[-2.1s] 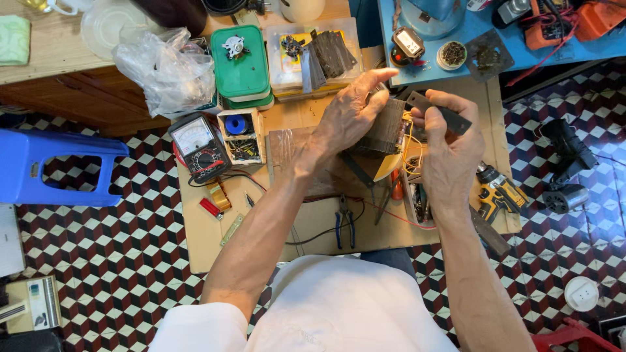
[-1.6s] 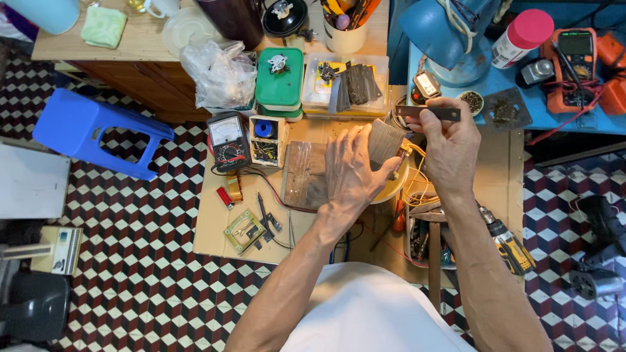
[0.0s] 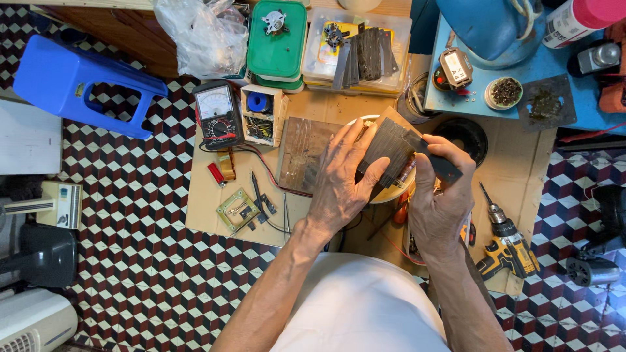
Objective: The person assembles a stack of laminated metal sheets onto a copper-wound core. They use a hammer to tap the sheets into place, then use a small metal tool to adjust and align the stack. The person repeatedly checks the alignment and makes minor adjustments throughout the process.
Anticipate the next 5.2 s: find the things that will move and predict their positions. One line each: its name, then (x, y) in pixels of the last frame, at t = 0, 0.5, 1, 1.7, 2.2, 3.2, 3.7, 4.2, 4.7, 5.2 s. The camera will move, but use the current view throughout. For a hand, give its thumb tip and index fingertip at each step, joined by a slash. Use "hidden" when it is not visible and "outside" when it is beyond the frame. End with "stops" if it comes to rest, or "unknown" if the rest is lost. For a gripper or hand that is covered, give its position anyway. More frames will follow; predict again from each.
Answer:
dark flat metal lamination strip: (432, 156) (428, 158) (424, 156) (421, 157) (413, 156) (399, 132) (396, 128) (405, 130) hidden hidden
left hand: (384, 164)/(371, 125) (384, 164)/(370, 126) (384, 164)/(370, 126) (383, 164)/(368, 126) (383, 164)/(368, 126) (380, 164)/(367, 127) (380, 165)/(367, 127) (382, 164)/(368, 127) (380, 165)/(366, 128) (303, 176)/(300, 165)
right hand: (417, 158)/(436, 148) (413, 159)/(431, 150) (410, 158)/(428, 150) (407, 159)/(425, 150) (398, 156)/(414, 148) (393, 138)/(406, 112) (404, 131)/(404, 123) (416, 118)/(408, 129) (399, 129)/(404, 122) (402, 126)/(396, 129)

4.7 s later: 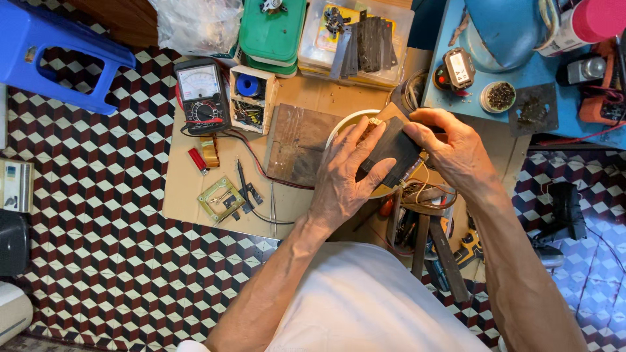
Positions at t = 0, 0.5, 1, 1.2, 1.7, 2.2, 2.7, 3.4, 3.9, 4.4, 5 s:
dark flat metal lamination strip: hidden (355, 183) (349, 182) (347, 188) (346, 223) (397, 196) (469, 158) (453, 166) (452, 159) (449, 152) (444, 155)
left hand: (394, 167)/(382, 126) (304, 171)/(300, 159) (360, 199)/(357, 215) (358, 202)/(355, 218) (347, 247)/(339, 248) (398, 223)/(392, 213) (410, 127)/(421, 121) (400, 136)/(402, 124) (400, 132)/(412, 128) (400, 126)/(407, 126) (401, 127)/(405, 126)
right hand: (412, 130)/(414, 122) (415, 127)/(405, 129) (415, 129)/(403, 127) (414, 131)/(403, 133) (497, 180)/(460, 166) (414, 212)/(416, 199) (439, 150)/(453, 135) (425, 162)/(447, 150) (429, 155)/(447, 144) (428, 147)/(443, 139) (424, 149)/(439, 140)

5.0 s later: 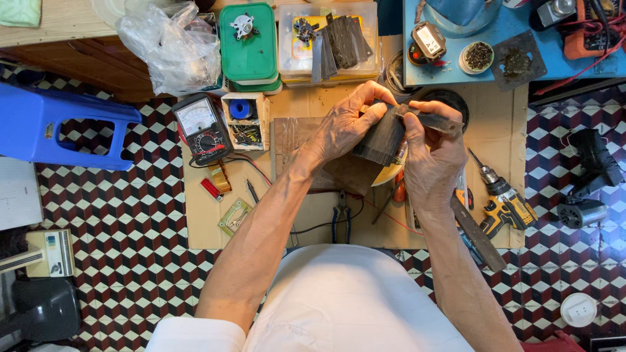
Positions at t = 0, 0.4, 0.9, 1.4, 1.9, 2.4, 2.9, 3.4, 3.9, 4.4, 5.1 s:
laminated transformer core with copper winding: (381, 135) (381, 135) (382, 134) (384, 135) (384, 136) (383, 136) (386, 137) (383, 138) (395, 148) (383, 136) (384, 138)
dark flat metal lamination strip: (428, 119) (424, 121) (424, 120) (423, 121) (422, 123) (417, 119) (427, 113) (424, 118) (461, 162) (459, 171) (429, 140)
left hand: (384, 106)/(388, 104) (385, 104)/(389, 102) (383, 104)/(389, 101) (383, 105)/(390, 102) (383, 106)/(391, 102) (381, 107)/(389, 103) (380, 107)/(389, 104) (380, 109)/(390, 93) (383, 176)/(416, 99) (382, 165)/(396, 99) (420, 87)/(427, 95)
right hand: (409, 119)/(420, 107) (404, 119)/(418, 108) (402, 120)/(416, 109) (401, 120)/(415, 109) (401, 122)/(415, 109) (396, 118)/(412, 106) (405, 113)/(417, 101) (402, 118)/(414, 104) (446, 149)/(449, 141) (448, 162)/(453, 152) (419, 134)/(426, 123)

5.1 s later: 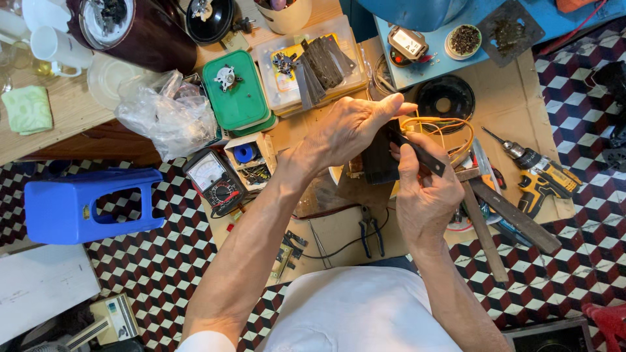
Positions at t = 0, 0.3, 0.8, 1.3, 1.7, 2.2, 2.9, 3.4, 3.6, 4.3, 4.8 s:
dark flat metal lamination strip: (418, 153) (416, 154) (411, 159) (407, 152) (405, 152) (407, 152) (408, 151) (407, 150) (408, 150) (405, 152) (401, 151)
left hand: (392, 106)/(406, 106) (389, 99)/(407, 97) (374, 119)/(398, 93) (374, 120)/(398, 93) (365, 131)/(374, 94) (375, 143)/(366, 113) (375, 145)/(364, 118) (376, 145)/(363, 120) (376, 144)/(363, 119) stops

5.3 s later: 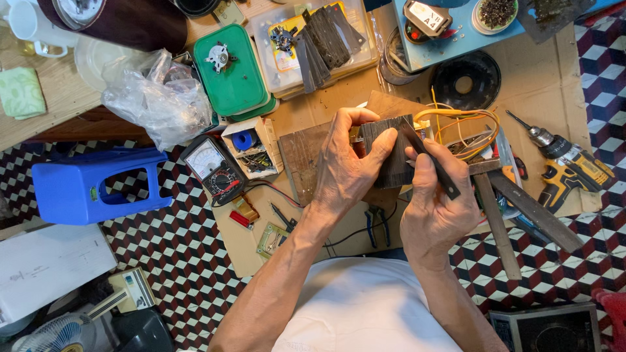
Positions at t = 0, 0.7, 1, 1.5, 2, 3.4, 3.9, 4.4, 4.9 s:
dark flat metal lamination strip: (430, 160) (430, 158) (428, 155) (424, 159) (426, 161) (406, 148) (390, 125) hidden hidden
left hand: (391, 133)/(372, 117) (382, 131)/(382, 119) (384, 129)/(382, 117) (383, 134)/(383, 119) (380, 134)/(383, 118) (379, 133)/(384, 114) (380, 136)/(389, 117) (378, 140)/(385, 112) (374, 138)/(383, 125)
right hand: (422, 161)/(426, 145) (422, 160)/(426, 143) (419, 159)/(424, 145) (418, 160)/(423, 143) (419, 162)/(423, 145) (400, 142)/(402, 129) (403, 106)/(397, 101) (395, 124)/(402, 92) (392, 128)/(408, 88)

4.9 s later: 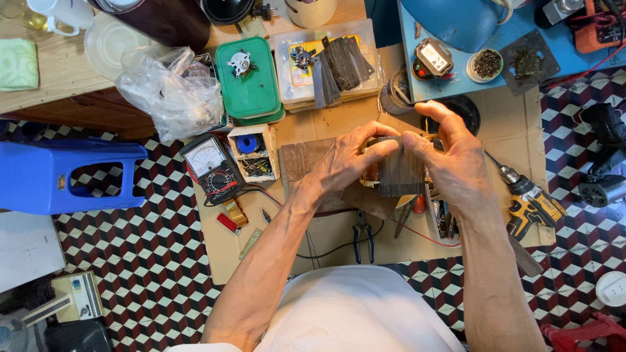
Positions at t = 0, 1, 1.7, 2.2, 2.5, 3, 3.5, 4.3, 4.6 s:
small bunch of metal lamination strips: (319, 84) (317, 90) (301, 94) (293, 133) (330, 238) (366, 215) (366, 203) hidden hidden
dark flat metal lamination strip: hidden hidden hidden hidden (345, 227) (427, 230) (431, 241) (469, 168) (449, 150)
left hand: (387, 146)/(391, 139) (328, 107)/(307, 109) (317, 102)/(316, 103) (302, 155)/(305, 151) (337, 252)/(342, 242) (348, 220)/(347, 210) (351, 204)/(346, 199) (369, 173)/(360, 152) (395, 156)/(390, 128)
right hand: (403, 140)/(415, 112) (415, 143)/(441, 109) (443, 239)/(465, 213) (402, 255)/(398, 238) (356, 239)/(349, 228) (424, 242)/(421, 238) (430, 253)/(426, 248) (451, 160)/(451, 158) (432, 147)/(437, 135)

